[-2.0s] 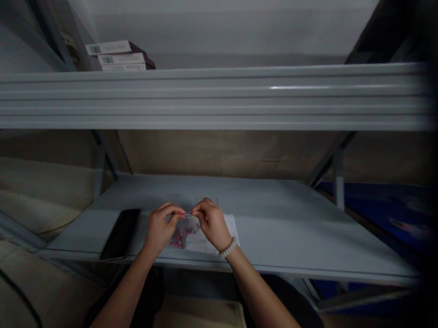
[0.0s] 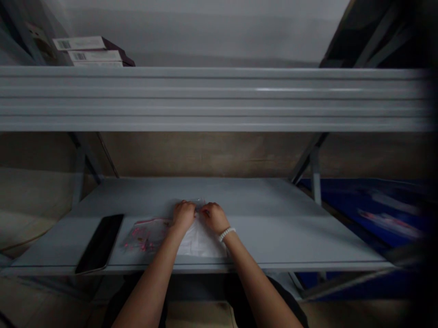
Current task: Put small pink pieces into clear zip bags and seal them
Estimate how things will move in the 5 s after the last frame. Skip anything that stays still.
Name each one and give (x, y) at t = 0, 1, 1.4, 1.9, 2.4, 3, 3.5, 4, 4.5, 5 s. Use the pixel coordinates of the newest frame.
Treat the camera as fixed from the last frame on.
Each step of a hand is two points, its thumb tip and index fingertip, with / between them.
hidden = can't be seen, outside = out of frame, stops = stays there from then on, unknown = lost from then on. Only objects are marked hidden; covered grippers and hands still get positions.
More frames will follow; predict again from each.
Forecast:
clear zip bag with pink pieces: (194, 206) (191, 201) (198, 207) (202, 229) (194, 234) (184, 231) (171, 221) (177, 223) stops
left hand: (193, 211)/(196, 209) (188, 198)/(192, 197) (194, 215)/(201, 210) (203, 229)/(199, 237) (190, 237)/(190, 247) (191, 236)/(186, 212) (179, 220)/(176, 208) (185, 224)/(182, 211) stops
right hand: (205, 213)/(198, 213) (210, 218)/(205, 219) (211, 209)/(211, 212) (203, 234)/(207, 238) (200, 237)/(200, 242) (196, 225)/(198, 228) (199, 214)/(196, 215) (195, 212)/(192, 212) (198, 215)/(193, 216) (194, 211)/(192, 211)

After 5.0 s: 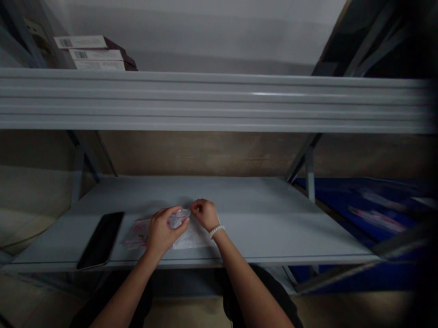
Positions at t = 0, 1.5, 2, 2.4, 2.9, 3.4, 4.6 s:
clear zip bag with pink pieces: (178, 219) (174, 216) (175, 218) (178, 217) (183, 219) (178, 217) (189, 224)
right hand: (193, 208)/(191, 209) (187, 219)/(186, 220) (187, 205)/(182, 206) (188, 217)/(186, 217) (190, 207)/(188, 208) (188, 220)/(185, 222) (198, 212)/(198, 213)

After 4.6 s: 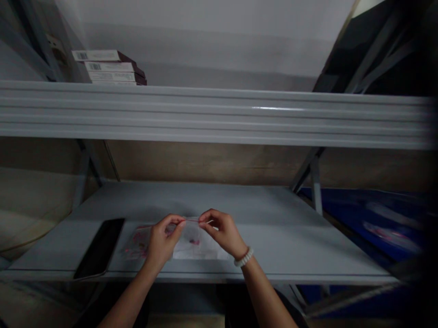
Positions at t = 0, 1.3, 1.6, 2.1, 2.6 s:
clear zip bag with pink pieces: (191, 234) (180, 236) (162, 236) stops
left hand: (184, 222)/(185, 222) (171, 222)/(173, 225) (162, 218)/(162, 216) (158, 218)/(161, 209) (155, 223)/(165, 215)
right hand: (200, 222)/(200, 223) (185, 221)/(188, 224) (176, 216)/(176, 209) (172, 222)/(174, 215) (179, 224)/(175, 219)

